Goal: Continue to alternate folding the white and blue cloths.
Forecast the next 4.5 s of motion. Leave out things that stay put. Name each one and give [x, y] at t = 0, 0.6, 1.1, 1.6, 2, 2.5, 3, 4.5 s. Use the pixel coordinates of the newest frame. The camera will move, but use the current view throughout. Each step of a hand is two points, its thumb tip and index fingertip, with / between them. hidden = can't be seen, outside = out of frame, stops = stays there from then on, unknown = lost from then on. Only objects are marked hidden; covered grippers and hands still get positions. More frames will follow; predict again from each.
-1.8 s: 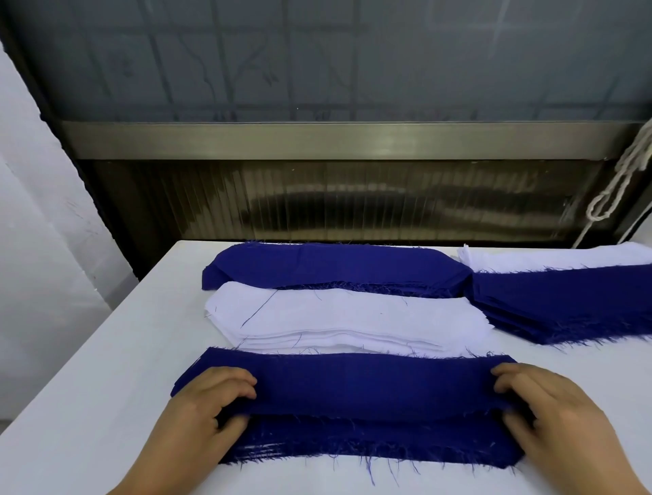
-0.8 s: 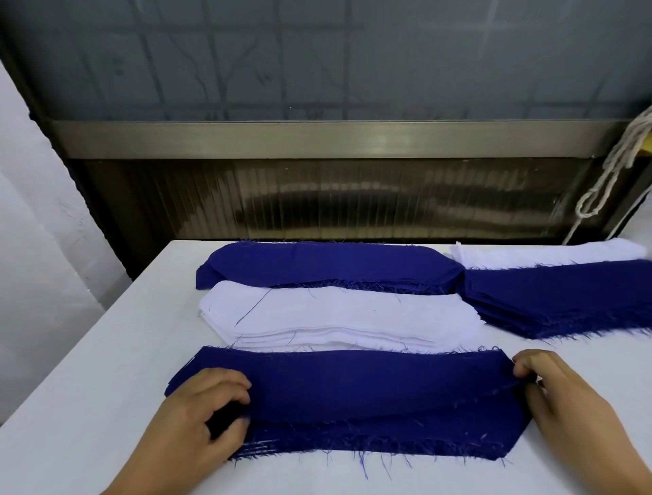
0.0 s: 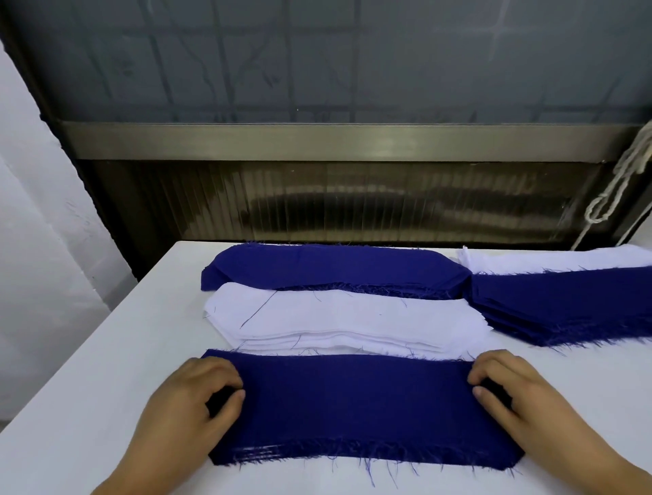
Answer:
white cloth piece: [346, 313] [346, 313] [348, 309] [350, 305] [352, 314] [357, 391] [360, 393] [358, 400]
left hand: [244, 398]/[245, 401] [305, 330]/[309, 302] [287, 329]/[294, 327] [277, 321]/[284, 324] [263, 319]/[265, 319] [267, 408]/[260, 417] [268, 414]/[279, 399] [293, 332]/[301, 328]
right hand: [477, 399]/[472, 399] [417, 347]/[410, 327] [427, 334]/[421, 335] [432, 326]/[423, 329] [464, 328]/[451, 320] [490, 399]/[467, 408] [491, 413]/[478, 423] [420, 332]/[409, 332]

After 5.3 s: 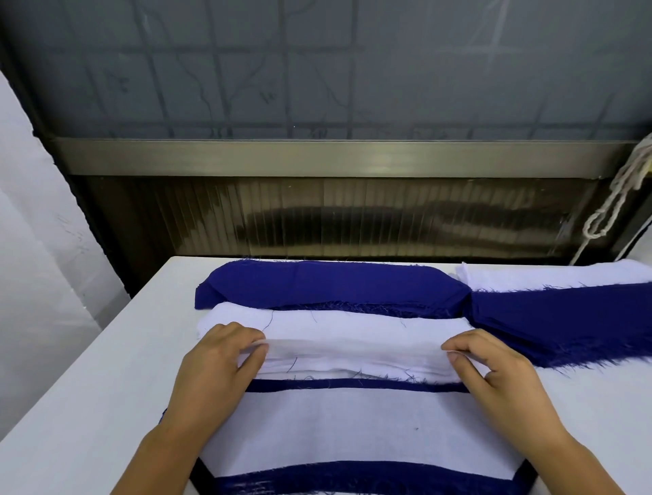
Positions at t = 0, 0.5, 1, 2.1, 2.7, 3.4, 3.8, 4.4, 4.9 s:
white cloth piece: [351, 340] [357, 406] [358, 424] stops
blue cloth piece: [334, 283] [334, 283] [334, 283] [334, 283] [334, 283] [337, 284] [341, 286] [342, 319] [357, 398]
left hand: [260, 347]/[264, 347] [245, 412]/[249, 410] [244, 444]/[251, 442] [217, 426]/[223, 429] [291, 295]/[290, 266] [282, 301]/[286, 297] [293, 301]/[294, 293] [240, 323]/[257, 312] [235, 406]/[251, 387]
right hand: [452, 358]/[440, 357] [471, 420]/[461, 423] [469, 439]/[458, 442] [499, 435]/[503, 440] [419, 302]/[411, 278] [424, 301]/[419, 302] [418, 307]/[412, 302] [431, 331]/[425, 329] [472, 412]/[465, 406]

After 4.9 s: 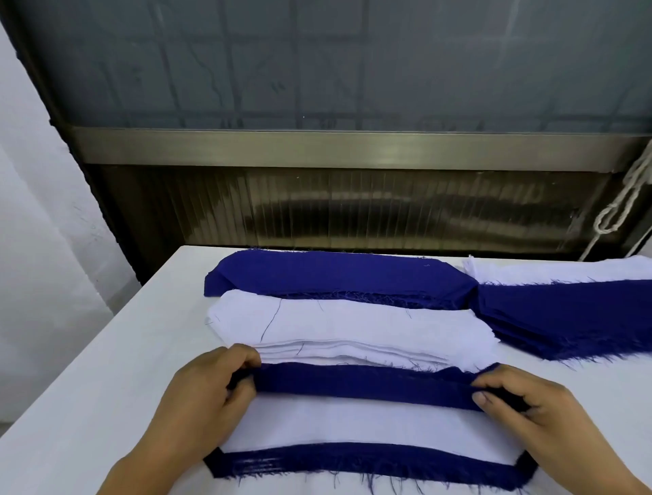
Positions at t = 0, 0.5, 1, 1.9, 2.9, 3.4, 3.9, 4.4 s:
blue cloth piece: [362, 383] [366, 319] [363, 403] [363, 410] stops
left hand: [243, 387]/[259, 369] [232, 327]/[246, 315] [239, 430]/[250, 423] [257, 420]/[253, 432] [299, 292]/[298, 265] [287, 301]/[294, 289] [290, 296]/[297, 284] [292, 307]/[295, 297]
right hand: [475, 398]/[468, 392] [503, 331]/[491, 335] [512, 439]/[485, 424] [469, 424]/[462, 422] [424, 296]/[421, 273] [431, 295]/[424, 291] [426, 298]/[422, 286] [424, 300]/[421, 293]

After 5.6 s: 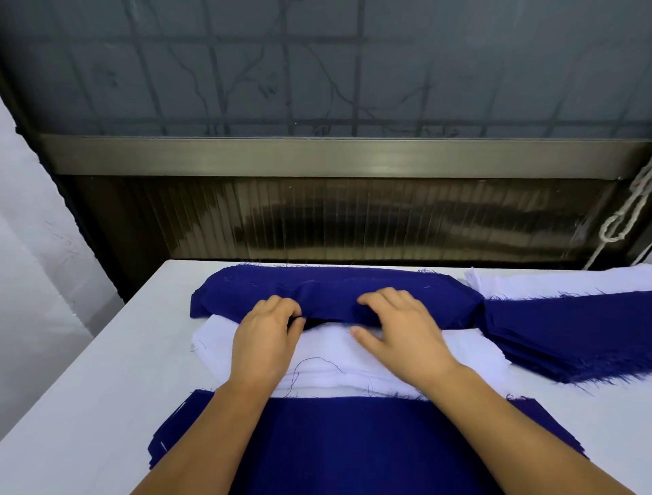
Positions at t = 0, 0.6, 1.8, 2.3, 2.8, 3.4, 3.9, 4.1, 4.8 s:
blue cloth piece: [340, 295] [334, 292] [335, 286] [337, 287] [376, 330] [374, 357] [371, 447] [365, 448] [364, 453]
blue cloth piece: hidden [315, 321] [331, 327] [357, 322] stops
left hand: [299, 318]/[297, 319] [290, 313]/[291, 313] [269, 300]/[274, 290] [254, 316]/[267, 291] [228, 332]/[241, 320] [209, 375]/[213, 375] [203, 483]/[230, 435] [173, 463]/[217, 424] [136, 469]/[188, 464]
right hand: [353, 326]/[358, 299] [378, 306]/[377, 292] [381, 320]/[379, 295] [425, 275]/[416, 269] [527, 347]/[517, 342] [559, 389]/[535, 369] [564, 475]/[520, 445] [546, 477]/[508, 460] [542, 474]/[520, 472]

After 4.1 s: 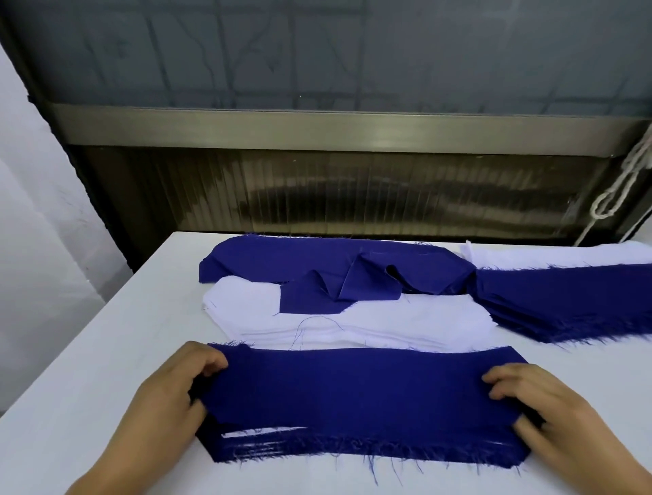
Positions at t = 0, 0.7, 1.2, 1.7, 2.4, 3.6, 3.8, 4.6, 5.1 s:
blue cloth piece: [360, 280] [360, 280] [359, 278] [356, 269] [347, 261] [341, 261] stops
left hand: [190, 402]/[230, 366] [157, 406]/[204, 399] [293, 289]/[275, 278] [271, 232]/[272, 226] [245, 239]/[236, 226] [312, 324]/[319, 297] [301, 330]/[311, 318] [286, 321]/[288, 323] [271, 318]/[275, 319]
right hand: [521, 416]/[489, 401] [517, 412]/[498, 410] [400, 305]/[397, 312] [397, 310]/[390, 301] [405, 308]/[400, 296] [406, 338]/[395, 321] [413, 326]/[401, 324] [423, 319]/[418, 324] [431, 313]/[426, 317]

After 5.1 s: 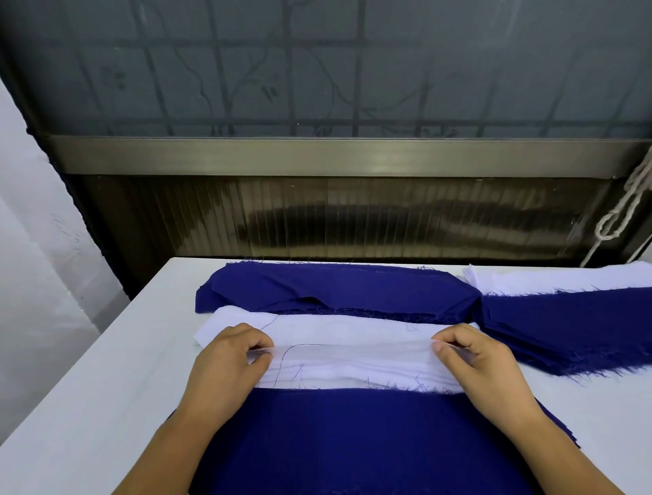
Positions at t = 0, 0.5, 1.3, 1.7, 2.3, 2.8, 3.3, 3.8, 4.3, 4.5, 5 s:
white cloth piece: [351, 345] [351, 339] [361, 440] [368, 435] stops
white cloth piece: [348, 329] [348, 329] [348, 329] [348, 329] [348, 329] [348, 329] [348, 329] [348, 329] [352, 342] stops
left hand: [268, 352]/[273, 355] [253, 348]/[266, 342] [230, 439]/[237, 435] [223, 442]/[237, 431] [251, 470]/[253, 445] [242, 439]/[232, 392] [231, 431]/[253, 392] [256, 430]/[235, 387] [211, 417]/[225, 377] [234, 426]/[219, 400] [307, 364]/[302, 322]
right hand: [436, 346]/[432, 352] [441, 342]/[435, 342] [501, 434]/[481, 436] [524, 448]/[498, 447] [501, 465]/[482, 450] [496, 456]/[482, 438] [422, 368]/[414, 343] [415, 366]/[413, 363] [419, 363]/[412, 367] [419, 363]/[412, 367] [422, 358]/[415, 363]

